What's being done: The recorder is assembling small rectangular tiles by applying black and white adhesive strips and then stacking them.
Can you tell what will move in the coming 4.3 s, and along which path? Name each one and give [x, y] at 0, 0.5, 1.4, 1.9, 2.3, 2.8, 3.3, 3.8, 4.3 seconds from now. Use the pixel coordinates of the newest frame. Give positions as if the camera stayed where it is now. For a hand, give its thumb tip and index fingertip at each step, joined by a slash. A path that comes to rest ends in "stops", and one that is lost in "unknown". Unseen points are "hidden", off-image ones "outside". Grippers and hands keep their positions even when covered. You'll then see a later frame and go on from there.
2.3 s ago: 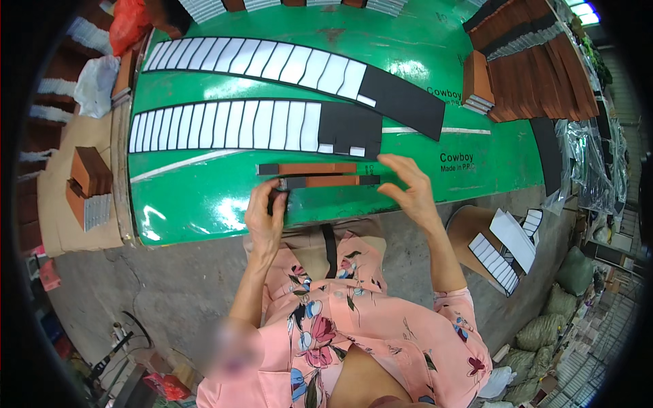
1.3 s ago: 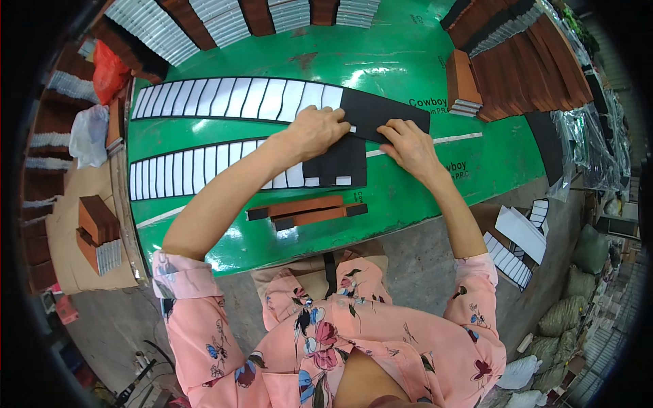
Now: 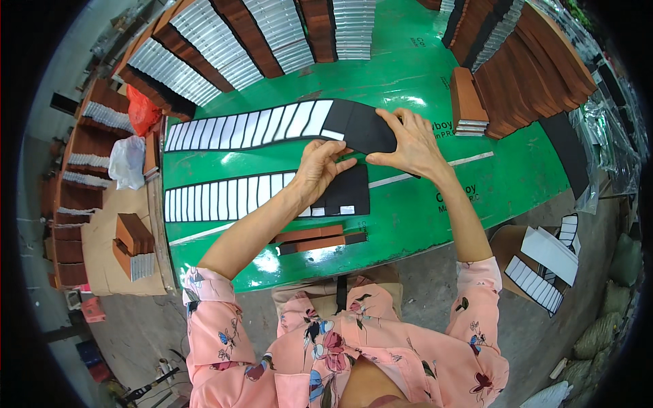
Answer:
long black and white adhesive sheet: [286, 121] [283, 121] [279, 113] [275, 112] [270, 115] [270, 136] stops
small black adhesive strip: hidden hidden hidden [349, 150] [347, 154] [373, 147] [332, 185] [323, 214] [344, 225]
left hand: [340, 137]/[342, 138] [344, 134]/[352, 143] [339, 140]/[346, 148] [341, 146]/[339, 148] [338, 147]/[337, 151] [332, 151]/[330, 155] [319, 203]/[316, 193] [313, 212]/[313, 193] [269, 237]/[252, 211]
right hand: [370, 162]/[382, 113] [365, 162]/[368, 133] [361, 146]/[363, 139] [353, 153]/[357, 148] [352, 155]/[356, 149] [368, 151]/[372, 139] [347, 190]/[345, 175] [332, 220]/[324, 207] [353, 232]/[351, 220]

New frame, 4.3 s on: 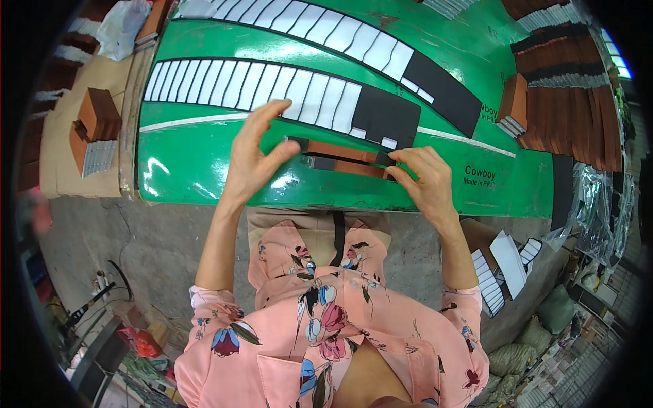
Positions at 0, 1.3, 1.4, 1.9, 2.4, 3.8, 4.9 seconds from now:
brown rectangular tile: [349, 168] [349, 168] [349, 168] [349, 168] [349, 168] [362, 168] [418, 161]
brown rectangular tile: [337, 151] [338, 142] [339, 142] [339, 143] [340, 143] [363, 154] [410, 149]
small black adhesive strip: [386, 159] [380, 147] [380, 147] [380, 147] [382, 147] [406, 159] [436, 123]
left hand: [297, 144]/[287, 105] [307, 151]/[303, 135] [307, 151]/[303, 135] [306, 152]/[303, 134] [305, 151]/[302, 133] [326, 177]/[326, 127] [388, 185]/[375, 157]
right hand: [392, 169]/[398, 156] [391, 157]/[393, 143] [390, 157]/[392, 143] [389, 156]/[390, 144] [395, 161]/[394, 141] [425, 178]/[419, 146] [395, 187]/[411, 162]

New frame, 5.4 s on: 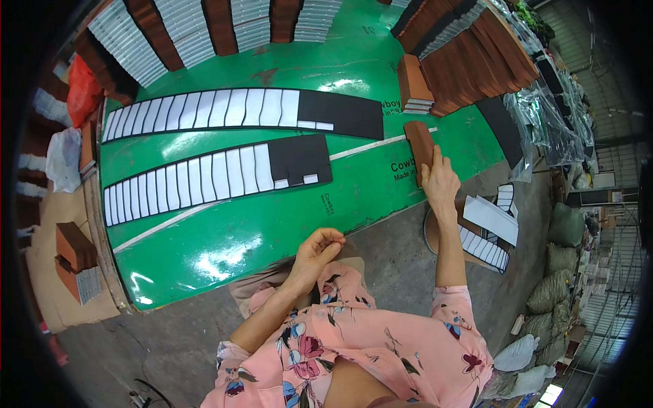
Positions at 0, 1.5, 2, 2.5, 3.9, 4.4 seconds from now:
brown rectangular tile: [420, 148] [401, 116] [416, 67] [424, 73] hidden [415, 72]
brown rectangular tile: [416, 149] [395, 118] [412, 71] [420, 78] hidden hidden
brown rectangular tile: hidden hidden hidden hidden [66, 266] [225, 225]
left hand: [339, 246]/[341, 237] [343, 164]/[337, 150] [281, 220]/[283, 210] [277, 227]/[281, 218] [76, 281]/[65, 277] [191, 257]/[185, 252]
right hand: [425, 166]/[438, 146] [413, 150]/[407, 141] [427, 76]/[423, 80] [444, 97]/[436, 101] [388, 136]/[383, 120] [319, 164]/[311, 158]

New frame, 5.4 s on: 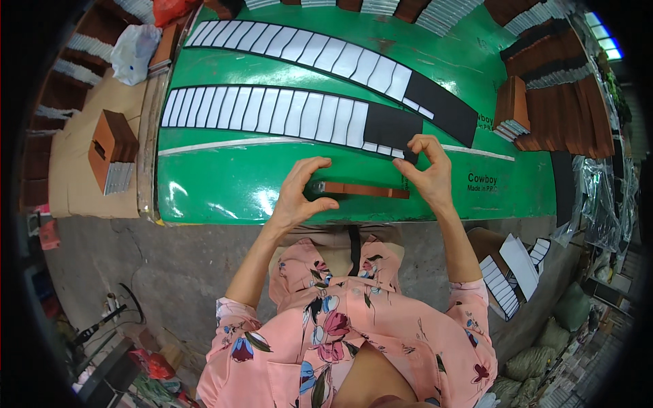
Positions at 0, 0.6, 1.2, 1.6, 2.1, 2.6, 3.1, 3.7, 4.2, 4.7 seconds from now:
brown rectangular tile: [359, 190] [359, 190] [359, 190] [359, 190] [344, 187] [355, 190] [354, 189] [354, 189] [354, 184] [354, 182]
small black adhesive strip: [410, 155] [352, 205] [349, 206] [343, 200] [347, 188] [339, 188] [339, 188] stops
left hand: [340, 209]/[326, 162] [339, 218]/[338, 204] [340, 210]/[337, 205] [332, 210]/[330, 196] [332, 198]/[330, 179] [334, 197]/[331, 181] [335, 197]/[331, 181] [333, 197]/[331, 181] [333, 193]/[333, 177] [334, 191]/[333, 175]
right hand: [399, 161]/[412, 153] [359, 215]/[363, 203] [361, 211]/[357, 200] [358, 206]/[351, 196] [350, 197]/[353, 182] [344, 199]/[347, 184] [344, 196]/[346, 182] [344, 196]/[346, 182] [348, 197]/[346, 177] [350, 194]/[348, 176]

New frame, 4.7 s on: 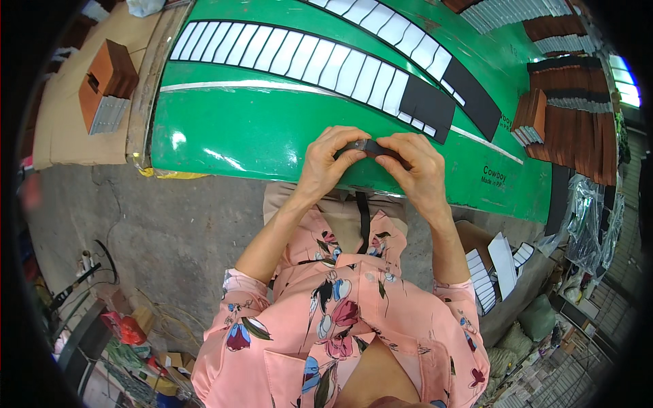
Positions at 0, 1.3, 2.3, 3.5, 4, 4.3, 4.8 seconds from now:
brown rectangular tile: [380, 150] hidden [391, 162] [391, 159] [386, 160] stops
small black adhesive strip: [371, 148] hidden [357, 152] stops
small black adhesive strip: hidden hidden hidden [437, 167] [425, 172] stops
left hand: [361, 155]/[363, 138] [349, 155]/[362, 143] [378, 87]/[386, 71] [348, 163]/[348, 138] stops
right hand: [382, 161]/[384, 142] [390, 163]/[385, 148] [448, 87]/[451, 89] [441, 172]/[441, 161] [429, 182]/[435, 168] stops

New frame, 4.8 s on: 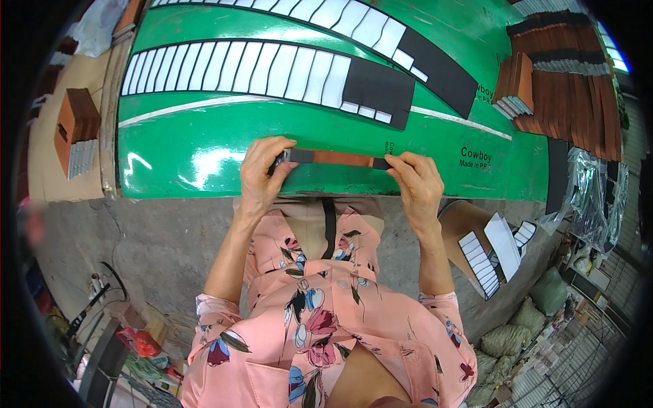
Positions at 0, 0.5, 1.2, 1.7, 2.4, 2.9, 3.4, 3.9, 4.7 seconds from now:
brown rectangular tile: [336, 157] [336, 157] [335, 157] [332, 157] [475, 142] [545, 73] [529, 83] [526, 76] [549, 86]
brown rectangular tile: hidden hidden hidden hidden hidden hidden [55, 134] [65, 132] [261, 157]
small black adhesive strip: [302, 155] [301, 155] [299, 155] [290, 147] [402, 142] hidden hidden hidden hidden
left hand: [293, 163]/[290, 144] [293, 163]/[290, 144] [288, 162]/[289, 146] [288, 154]/[284, 138] [403, 168]/[410, 159] [188, 154]/[194, 143] [102, 163]/[102, 154] [88, 119]/[73, 116] [335, 183]/[336, 165]
right hand: [390, 173]/[391, 157] [389, 171]/[390, 155] [381, 175]/[380, 160] [374, 173]/[373, 149] [433, 172]/[437, 151] [535, 92]/[544, 81] [517, 83]/[531, 74] [505, 108]/[512, 94] [325, 178]/[328, 147]

